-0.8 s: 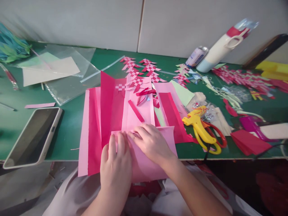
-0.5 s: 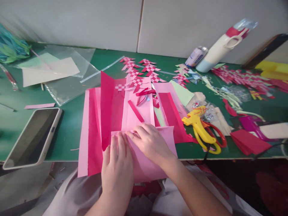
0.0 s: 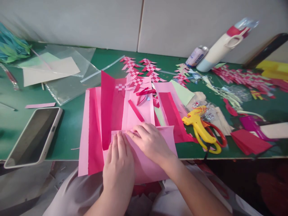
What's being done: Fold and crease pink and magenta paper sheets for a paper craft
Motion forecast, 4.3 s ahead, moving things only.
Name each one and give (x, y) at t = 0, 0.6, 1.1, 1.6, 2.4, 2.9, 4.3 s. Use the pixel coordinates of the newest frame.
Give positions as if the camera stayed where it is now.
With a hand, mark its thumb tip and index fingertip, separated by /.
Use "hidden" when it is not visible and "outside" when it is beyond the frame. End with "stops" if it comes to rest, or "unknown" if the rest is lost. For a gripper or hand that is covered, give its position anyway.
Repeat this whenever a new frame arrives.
left hand: (123, 152)/(125, 136) (125, 150)/(118, 132) (126, 150)/(126, 135) (128, 148)/(127, 132) (124, 150)/(136, 131) (124, 151)/(137, 131) (134, 151)/(141, 135)
right hand: (134, 135)/(129, 132) (134, 135)/(129, 132) (134, 135)/(131, 133) (149, 132)/(145, 131) (152, 133)/(149, 134) (152, 133)/(149, 133) (151, 140)/(143, 130)

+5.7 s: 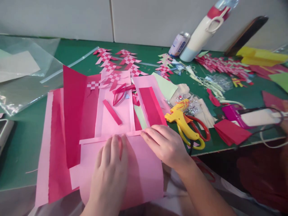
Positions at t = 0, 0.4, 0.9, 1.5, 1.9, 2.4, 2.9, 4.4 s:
light pink paper sheet with folded edge: (130, 170) (132, 170) (133, 171) (136, 172) (126, 175) (126, 176) (135, 177) (103, 191)
left hand: (116, 157)/(125, 137) (122, 154)/(130, 136) (121, 155)/(133, 135) (124, 152)/(132, 133) (131, 153)/(139, 134) (130, 152)/(139, 134) (122, 150)/(126, 133) (109, 159)/(104, 166)
right hand: (148, 136)/(143, 133) (148, 134)/(145, 134) (147, 132)/(144, 133) (149, 140)/(142, 132) (157, 152)/(145, 134) (152, 148)/(143, 132) (154, 144)/(146, 133) (114, 156)/(112, 154)

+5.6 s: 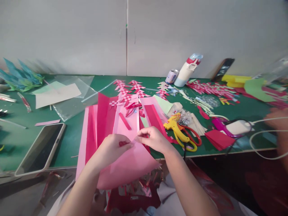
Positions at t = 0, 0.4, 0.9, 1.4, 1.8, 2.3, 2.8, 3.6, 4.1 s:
light pink paper sheet with folded edge: (127, 165) (126, 165) (128, 165) (127, 170) (128, 170) (130, 175) (133, 175) (129, 159) (134, 161)
left hand: (132, 144)/(130, 149) (131, 144)/(130, 150) (132, 146)/(129, 151) (125, 149)/(120, 157) (130, 151)/(123, 160) (122, 153)/(119, 160) (117, 150)/(115, 157) (117, 138)/(114, 143) (128, 143)/(126, 144)
right hand: (135, 138)/(136, 141) (133, 141)/(134, 143) (134, 140)/(135, 143) (143, 137)/(144, 141) (134, 148)/(132, 152) (143, 145)/(141, 149) (149, 143)/(148, 145) (141, 149)/(140, 149) (131, 142)/(132, 145)

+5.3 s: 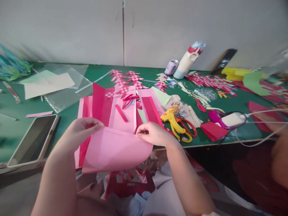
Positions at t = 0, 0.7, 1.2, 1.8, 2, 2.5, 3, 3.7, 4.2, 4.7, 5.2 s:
light pink paper sheet with folded edge: (117, 151) (116, 150) (121, 150) (123, 150) (124, 149) (125, 145) (127, 145) (123, 144) (124, 142) (124, 142) (126, 143)
left hand: (103, 125)/(102, 127) (98, 126)/(96, 120) (99, 125)/(98, 120) (99, 124)/(98, 124) (99, 125)/(98, 125) (99, 127)/(99, 124) (100, 126)/(100, 124) (97, 121)/(94, 122) stops
right hand: (137, 136)/(137, 138) (146, 126)/(145, 128) (147, 128)/(144, 123) (147, 125)/(145, 119) (147, 124)/(145, 118) (148, 119)/(149, 118) (148, 117)/(149, 117) (147, 118)/(147, 117) (151, 114)/(148, 113) stops

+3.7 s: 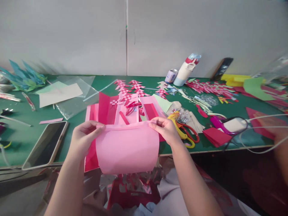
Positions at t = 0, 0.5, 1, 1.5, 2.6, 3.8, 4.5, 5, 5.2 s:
left hand: (104, 127)/(101, 128) (103, 125)/(100, 125) (103, 125)/(100, 126) (102, 127)/(101, 127) (104, 129)/(104, 127) (106, 128)/(103, 133) (111, 134)/(114, 131) stops
right hand: (149, 124)/(150, 123) (153, 120)/(150, 119) (155, 121)/(150, 120) (155, 121)/(152, 121) (154, 120)/(151, 120) (156, 120)/(154, 122) (156, 119)/(154, 120) (159, 117)/(156, 118) (161, 116)/(158, 116)

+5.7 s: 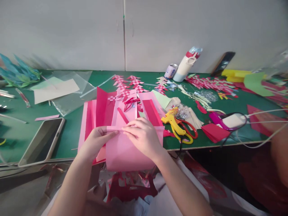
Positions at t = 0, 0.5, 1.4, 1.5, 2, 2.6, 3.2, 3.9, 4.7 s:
light pink paper sheet with folded edge: (130, 151) (129, 154) (133, 166) (134, 168) (133, 163) (131, 155) (124, 151) (121, 146) (126, 99)
left hand: (119, 133)/(121, 129) (121, 130)/(116, 128) (118, 132)/(117, 131) (117, 132)/(117, 130) (118, 131)/(115, 129) (121, 132)/(119, 132) (108, 128)/(105, 129) (94, 120)/(91, 116) (95, 124)/(99, 119)
right hand: (126, 130)/(121, 130) (122, 131)/(117, 129) (122, 129)/(121, 132) (123, 129)/(122, 133) (124, 129)/(123, 132) (123, 132)/(122, 133) (133, 129)/(132, 133) (150, 115)/(147, 118) (159, 112)/(150, 109)

